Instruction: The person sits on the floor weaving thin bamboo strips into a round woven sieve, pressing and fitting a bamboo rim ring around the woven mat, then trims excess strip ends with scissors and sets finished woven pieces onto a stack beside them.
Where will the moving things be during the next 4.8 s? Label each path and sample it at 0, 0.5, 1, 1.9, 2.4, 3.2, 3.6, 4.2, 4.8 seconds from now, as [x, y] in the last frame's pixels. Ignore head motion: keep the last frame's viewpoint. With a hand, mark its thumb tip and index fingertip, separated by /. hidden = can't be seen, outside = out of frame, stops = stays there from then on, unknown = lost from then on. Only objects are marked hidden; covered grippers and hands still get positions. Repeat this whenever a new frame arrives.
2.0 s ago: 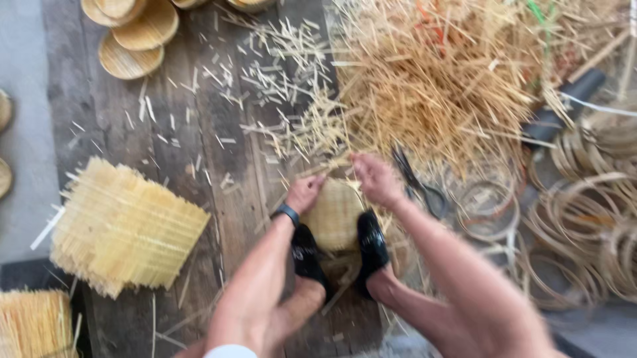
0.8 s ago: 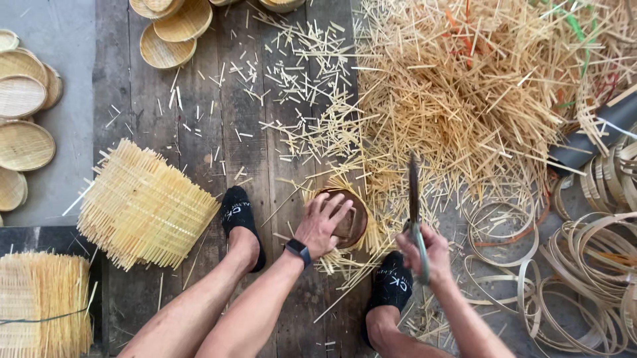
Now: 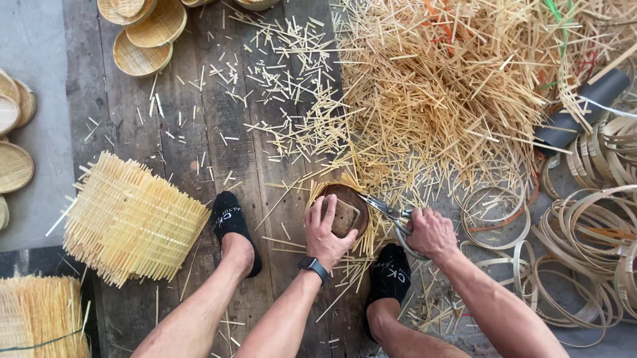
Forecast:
large metal scissors: [394, 216] [389, 208] [398, 209] [399, 212] [397, 211] [393, 206] [393, 209] [387, 208] [431, 187]
round wooden mold with block handle: [340, 211] [345, 213] [348, 215] [339, 215] [341, 217] [340, 216] [340, 219] [341, 221] [348, 230]
round woven bamboo sieve: [340, 183] [344, 185] [346, 188] [310, 199] [320, 189] [344, 186] [342, 191] [339, 192] [352, 199]
left hand: [353, 232]/[333, 195] [343, 241]/[351, 199] [357, 238]/[345, 199] [349, 238]/[336, 204] [349, 239]/[343, 204] [351, 229]/[321, 196] [341, 238]/[338, 198] [332, 242]/[349, 205] [331, 204]/[315, 193]
right hand: [405, 224]/[416, 217] [398, 217]/[417, 204] [415, 216]/[421, 207] [414, 219]/[418, 205] [402, 220]/[416, 204] [401, 218]/[416, 204] [404, 219]/[414, 203] [404, 217]/[412, 210] [419, 215]/[437, 198]

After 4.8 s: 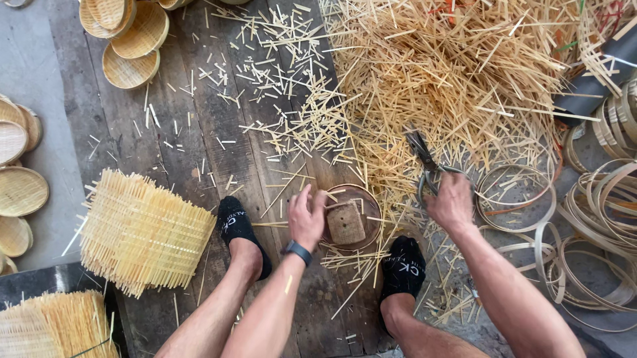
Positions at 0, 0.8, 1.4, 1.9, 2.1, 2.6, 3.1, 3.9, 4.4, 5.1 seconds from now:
round wooden mold with block handle: [348, 219] [348, 218] [350, 207] [371, 217] [370, 223] [380, 218] [397, 212] [340, 198] [343, 198] hidden
round woven bamboo sieve: [350, 186] [348, 188] [349, 177] [360, 210] [366, 205] [316, 188] outside outside stops
woven bamboo mat: [147, 233] [147, 233] [147, 233] [147, 233] [147, 233] [147, 233] [147, 233] [147, 233] [132, 213] [331, 211]
left hand: [329, 195]/[311, 184] [319, 209]/[312, 206] [331, 231]/[334, 227] [347, 227]/[339, 213] [368, 212]/[361, 197] [290, 163]/[297, 179] [255, 40]/[275, 57] [219, 210]/[216, 187] [194, 229]/[183, 209] [338, 236]/[320, 204]
right hand: [422, 197]/[439, 177] [378, 220]/[377, 220] [375, 220]/[373, 225] [370, 224]/[381, 204] [360, 228]/[370, 210] [400, 228]/[389, 208] [418, 220]/[408, 206] [366, 201]/[359, 205] [380, 209]/[376, 216] [368, 200]/[371, 196]

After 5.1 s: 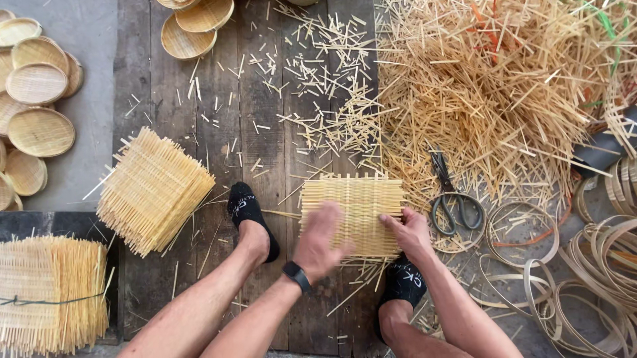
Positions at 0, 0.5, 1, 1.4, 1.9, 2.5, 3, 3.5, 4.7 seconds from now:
woven bamboo mat: [351, 217] [346, 219] [353, 219] [353, 219] [353, 219] [353, 219] [353, 219] [350, 212] [357, 205]
bamboo rim ring: [456, 227] [456, 227] [457, 234] [452, 296] [433, 277] [355, 245] [353, 215] [350, 215] hidden
left hand: [346, 244]/[336, 210] [312, 217]/[309, 209] [299, 201]/[277, 187] [389, 181]/[402, 221] [354, 172]/[382, 188] [330, 170]/[325, 190] [320, 184]/[319, 185] [319, 202]/[315, 198] [343, 176]/[343, 172]
right hand: [380, 216]/[383, 214] [379, 220]/[386, 217] [451, 204]/[454, 199] [409, 236]/[405, 227] [401, 190]/[421, 186] [393, 174]/[377, 191] [389, 199]/[392, 192] [381, 202]/[386, 196] [362, 220]/[367, 185]

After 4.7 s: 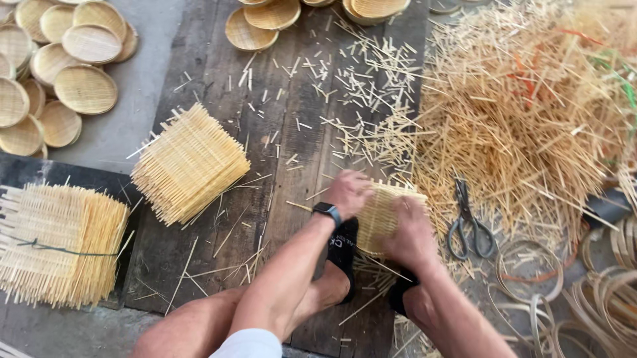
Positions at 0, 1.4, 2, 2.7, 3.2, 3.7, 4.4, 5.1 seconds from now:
large metal scissors: [466, 221] [466, 221] [457, 232] [425, 237] [424, 235] [417, 232] [413, 232] [421, 234]
round wooden mold with block handle: hidden [382, 188] [373, 219] [376, 226] [374, 229] stops
woven bamboo mat: [386, 219] [407, 213] [412, 217] [391, 198] [386, 200] [390, 202] [368, 207] [376, 201]
left hand: [369, 191]/[369, 187] [376, 225]/[386, 218] [389, 239]/[384, 204] [386, 246]/[371, 202] [369, 252]/[380, 209] [380, 250]/[370, 208] [358, 252]/[388, 227] [375, 255]/[379, 213]
right hand: [382, 235]/[393, 204] [499, 265]/[506, 265] [444, 258]/[458, 247] [433, 247]/[445, 242] [431, 246]/[444, 238] [420, 244]/[438, 235] [422, 248]/[439, 236] [433, 242]/[441, 239]

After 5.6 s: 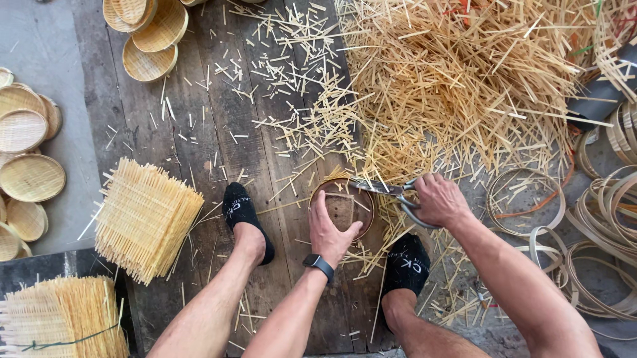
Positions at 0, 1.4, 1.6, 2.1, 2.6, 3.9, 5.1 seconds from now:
large metal scissors: [400, 192] [441, 171] stops
round wooden mold with block handle: [341, 208] [356, 217] [356, 220] [360, 223] [355, 222] [359, 204] [347, 202]
woven bamboo mat: [338, 178] [359, 187] [359, 188] [361, 192] [355, 192] [356, 185] [145, 16]
left hand: [358, 224]/[320, 189] [355, 208]/[332, 187] [339, 188]/[334, 187] [347, 192]/[344, 191] [329, 222]/[327, 219] [344, 193]/[345, 186] [315, 189]/[306, 179]
right hand: [409, 200]/[423, 185] [439, 195]/[466, 179] [391, 207]/[395, 197] [381, 205]/[383, 208] [383, 215]/[383, 216] [363, 218]/[375, 202] [375, 196]/[376, 205]

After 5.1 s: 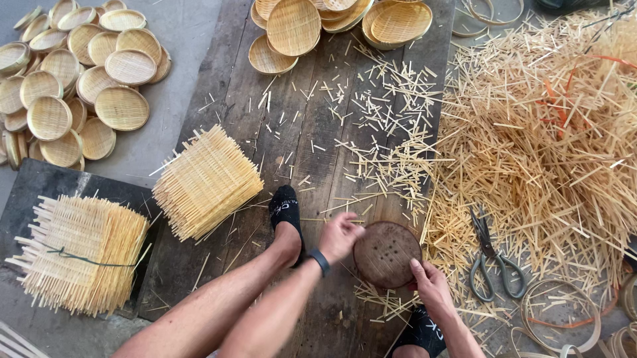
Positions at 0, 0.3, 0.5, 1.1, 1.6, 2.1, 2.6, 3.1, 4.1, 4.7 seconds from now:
round wooden mold with block handle: [387, 255] [384, 252] [385, 252] [386, 251] [383, 251] [379, 275] hidden hidden hidden hidden
woven bamboo mat: [207, 182] [207, 182] [208, 178] [220, 176] [215, 165] [362, 214] [383, 256] [373, 261] [395, 269] [395, 269]
bamboo rim ring: hidden hidden hidden hidden hidden hidden hidden hidden [473, 290] [421, 347]
left hand: [360, 230]/[353, 217] [231, 201]/[210, 171] [224, 209]/[216, 195] [237, 185]/[205, 195] [203, 177]/[196, 181] [314, 214]/[312, 211] [347, 253]/[329, 229] [342, 258]/[323, 231] [424, 248]/[437, 252] [414, 236]/[405, 291]
right hand: [412, 260]/[407, 268] [408, 273]/[399, 285] [412, 279]/[404, 288] [411, 277]/[405, 286] [413, 276]/[406, 280] [450, 261]/[432, 256] [412, 266]/[415, 259] [451, 275]/[457, 273] [532, 330]/[508, 316] [423, 300]/[427, 296]

